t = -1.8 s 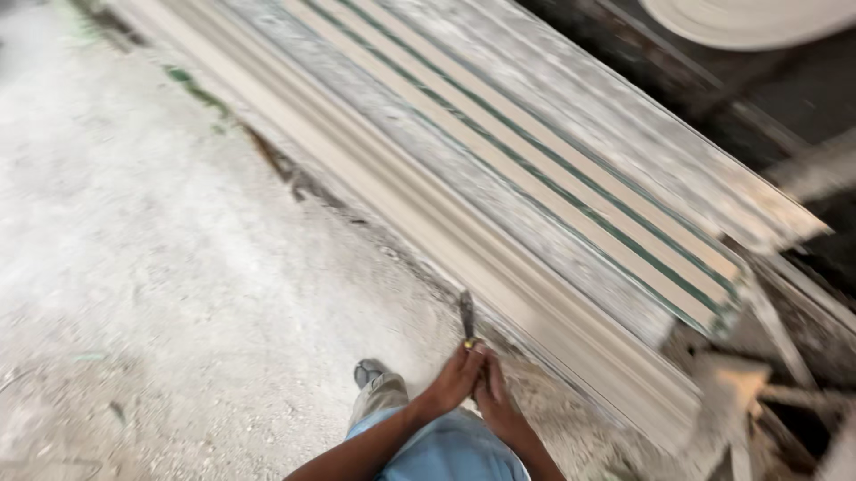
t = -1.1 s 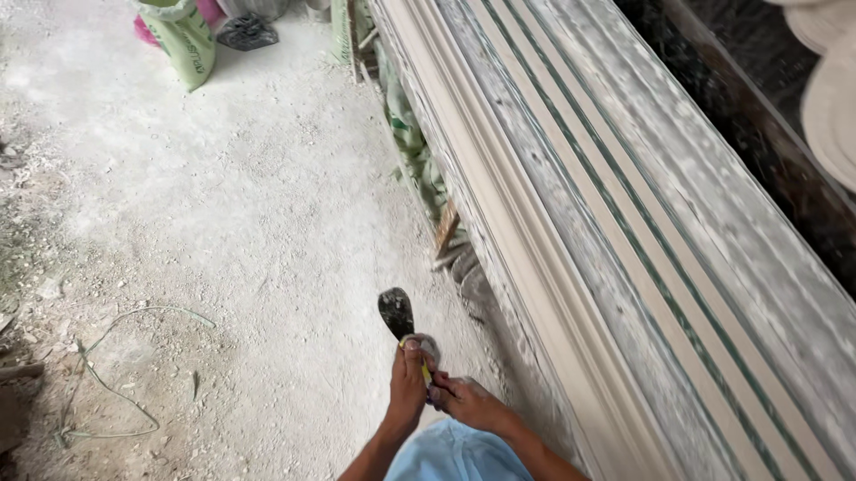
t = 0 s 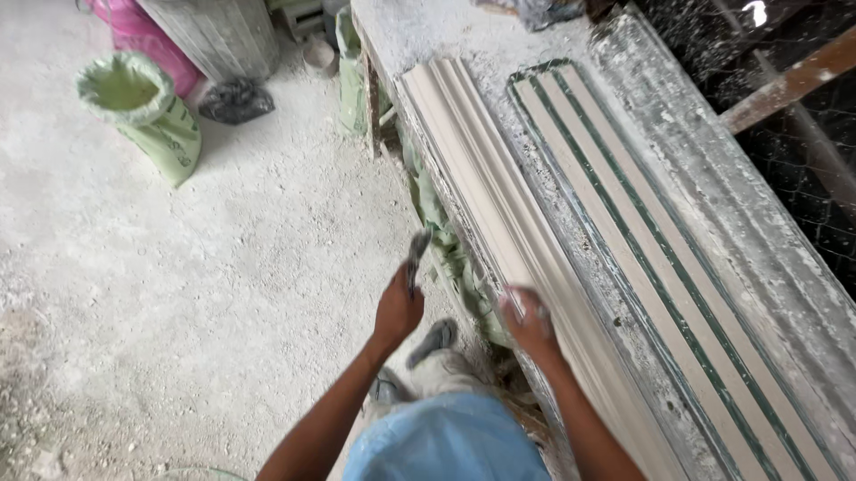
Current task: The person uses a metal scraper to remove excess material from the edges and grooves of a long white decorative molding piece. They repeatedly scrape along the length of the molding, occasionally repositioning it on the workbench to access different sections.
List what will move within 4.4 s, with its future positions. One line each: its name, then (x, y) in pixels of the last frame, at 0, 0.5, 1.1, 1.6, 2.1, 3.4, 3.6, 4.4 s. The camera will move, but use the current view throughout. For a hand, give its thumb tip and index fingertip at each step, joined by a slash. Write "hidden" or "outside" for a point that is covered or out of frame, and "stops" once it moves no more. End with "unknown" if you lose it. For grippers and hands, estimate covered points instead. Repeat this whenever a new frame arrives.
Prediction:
metal scraper with dark handle: (413, 262) (437, 165) (412, 115) (404, 96) (407, 95) (432, 168) (454, 215) (472, 262)
left hand: (416, 290)/(406, 263) (437, 187)/(432, 166) (415, 141)/(410, 121) (410, 124)/(405, 105) (407, 113)/(398, 97) (410, 155)/(419, 167) (435, 205)/(443, 214) (456, 256)/(461, 265)
right hand: (503, 301)/(505, 288) (470, 192)/(482, 165) (475, 194)/(486, 169) (477, 195)/(489, 171) (479, 201)/(492, 176) (453, 237)/(481, 257) (445, 228)/(459, 243) (480, 352)/(491, 353)

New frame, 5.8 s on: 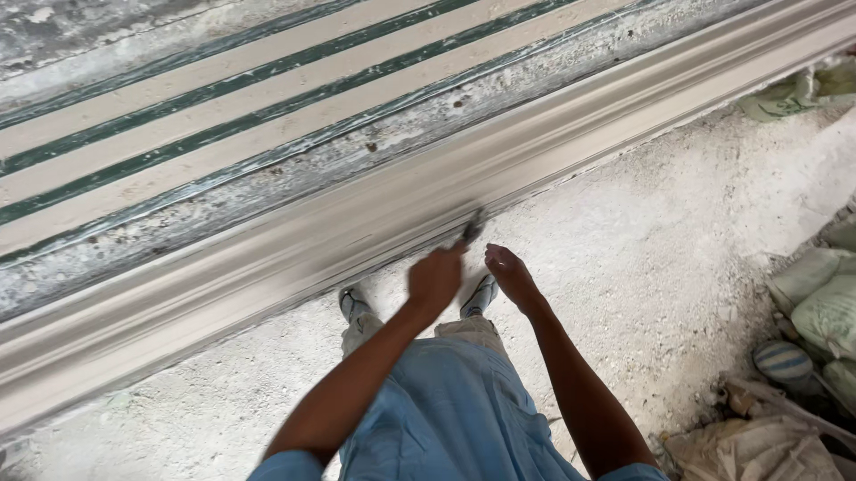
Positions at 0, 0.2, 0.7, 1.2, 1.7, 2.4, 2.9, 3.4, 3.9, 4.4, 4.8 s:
metal scraper with dark handle: (468, 235) (472, 233) (522, 209) (563, 189) (679, 142) (673, 136) (755, 97) (855, 55) (844, 58) outside outside
left hand: (451, 262)/(460, 246) (465, 258)/(470, 244) (518, 236)/(520, 224) (557, 219)/(558, 206) (671, 163)/(674, 150) (673, 156)/(666, 152) (755, 115)/(754, 108) (850, 73)/(846, 65) (842, 73)/(838, 67) outside outside
right hand: (482, 253)/(483, 240) (533, 245)/(528, 229) (582, 206)/(577, 218) (634, 199)/(622, 211) (684, 168)/(668, 180) (757, 126)/(732, 138) (778, 111)/(758, 111) (831, 90)/(814, 83) outside outside outside

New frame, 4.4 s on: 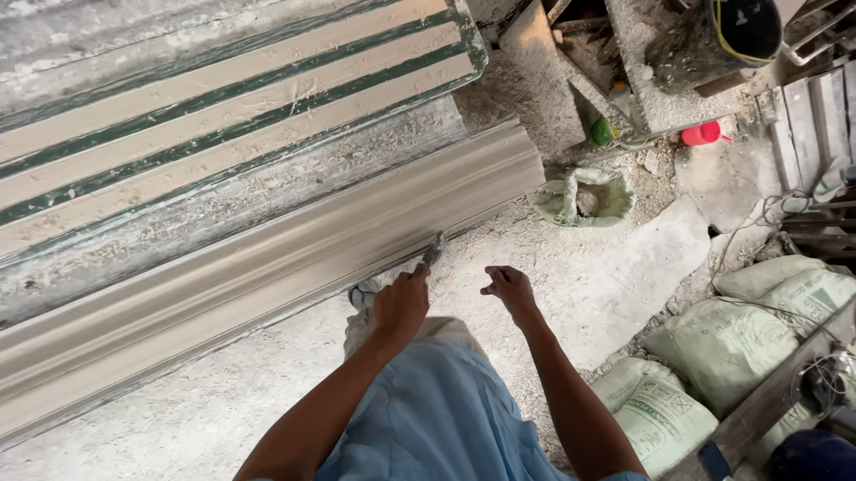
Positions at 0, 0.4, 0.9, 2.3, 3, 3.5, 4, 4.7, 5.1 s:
metal scraper with dark handle: (429, 257) (482, 234) (514, 213) (532, 203) (464, 258) (251, 458) outside outside outside
left hand: (429, 280)/(432, 265) (484, 255)/(483, 245) (501, 244)/(502, 230) (520, 228)/(520, 217) (465, 290)/(457, 266) (277, 467)/(257, 464) outside outside outside
right hand: (485, 261)/(479, 258) (504, 230)/(496, 220) (549, 205)/(535, 200) (550, 205)/(539, 197) (509, 241)/(508, 247) (310, 349)/(321, 352) outside outside outside

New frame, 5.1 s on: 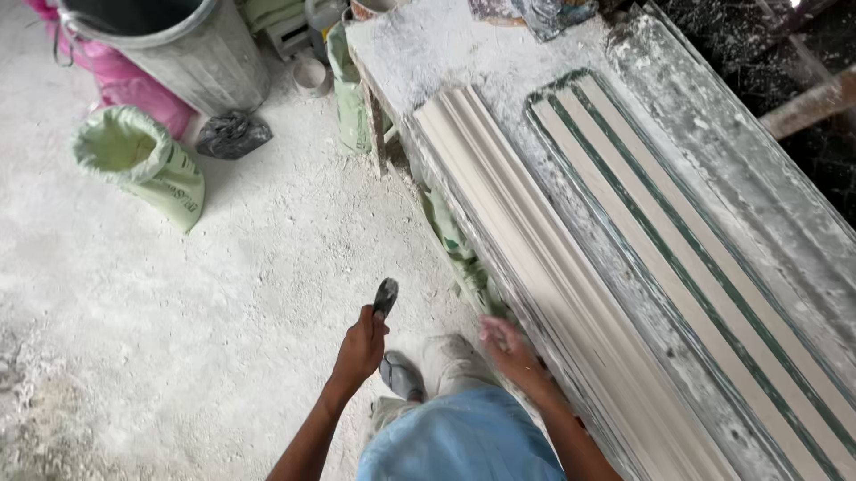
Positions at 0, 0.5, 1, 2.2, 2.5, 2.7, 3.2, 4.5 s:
metal scraper with dark handle: (381, 309) (388, 156) (410, 141) (429, 148) (424, 141) (424, 144) (435, 143) (425, 142)
left hand: (380, 316)/(378, 315) (384, 170)/(382, 157) (393, 148)/(397, 140) (421, 157)/(423, 155) (401, 152)/(408, 144) (406, 156)/(410, 150) (421, 153)/(423, 149) (412, 151)/(415, 151)
right hand: (484, 336)/(481, 321) (462, 176)/(462, 174) (433, 124)/(443, 129) (448, 112)/(443, 117) (449, 113)/(446, 119) (448, 121)/(446, 119) (446, 126)/(442, 110) (432, 154)/(460, 130)

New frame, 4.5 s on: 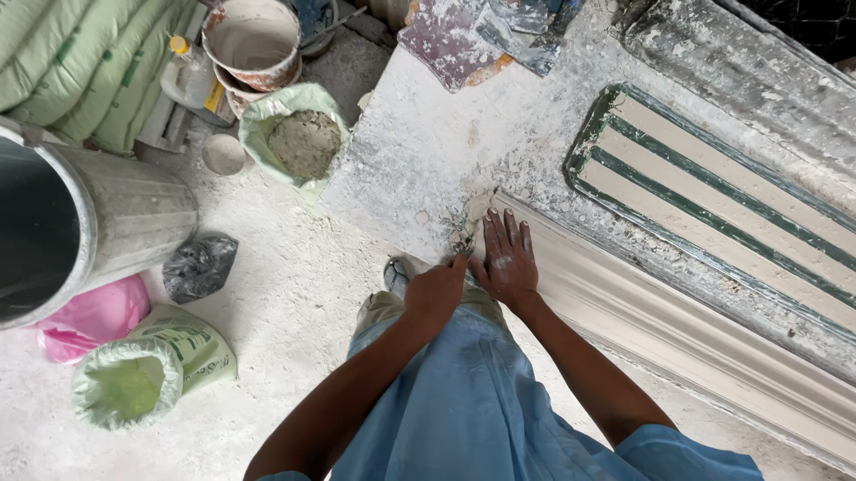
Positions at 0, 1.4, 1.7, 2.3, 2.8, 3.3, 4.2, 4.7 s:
metal scraper with dark handle: (460, 254) (466, 247) (466, 253) (474, 243) (464, 247) (473, 248) (470, 248) (476, 244)
left hand: (455, 275)/(455, 268) (453, 272)/(454, 259) (449, 272)/(450, 260) (472, 271)/(472, 257) (447, 273)/(448, 259) (461, 271)/(461, 258) (450, 267)/(450, 255) (463, 264)/(463, 257)
right hand: (472, 258)/(488, 217) (472, 250)/(472, 214) (487, 231)/(478, 221) (476, 261)/(472, 214) (490, 235)/(478, 227) (497, 259)/(476, 218) (496, 235)/(505, 243) (497, 241)/(498, 230)

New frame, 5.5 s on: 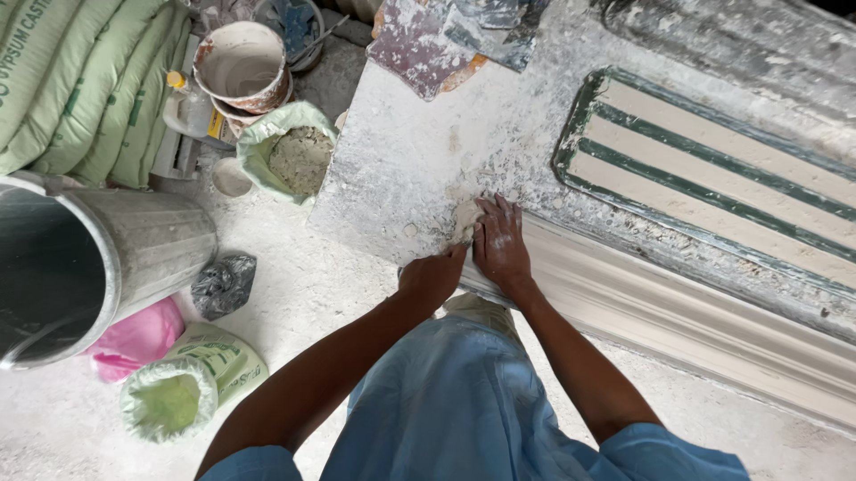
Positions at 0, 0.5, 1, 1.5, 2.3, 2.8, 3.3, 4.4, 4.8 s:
metal scraper with dark handle: (465, 240) (464, 243) (471, 239) (452, 244) (453, 254) (470, 250) (463, 247) (463, 243) (468, 240)
left hand: (451, 267)/(449, 254) (451, 261)/(452, 250) (460, 266)/(457, 255) (443, 258)/(437, 249) (444, 265)/(439, 266) (470, 272)/(465, 269) (449, 264)/(446, 258) (447, 258)/(447, 247) (454, 255)/(451, 251)
right hand: (477, 226)/(480, 219) (480, 225)/(483, 217) (482, 227)/(482, 220) (480, 227)/(485, 221) (478, 245)/(486, 247) (488, 249)/(497, 237) (477, 241)/(483, 238) (476, 248)/(485, 249) (478, 250)/(487, 253)

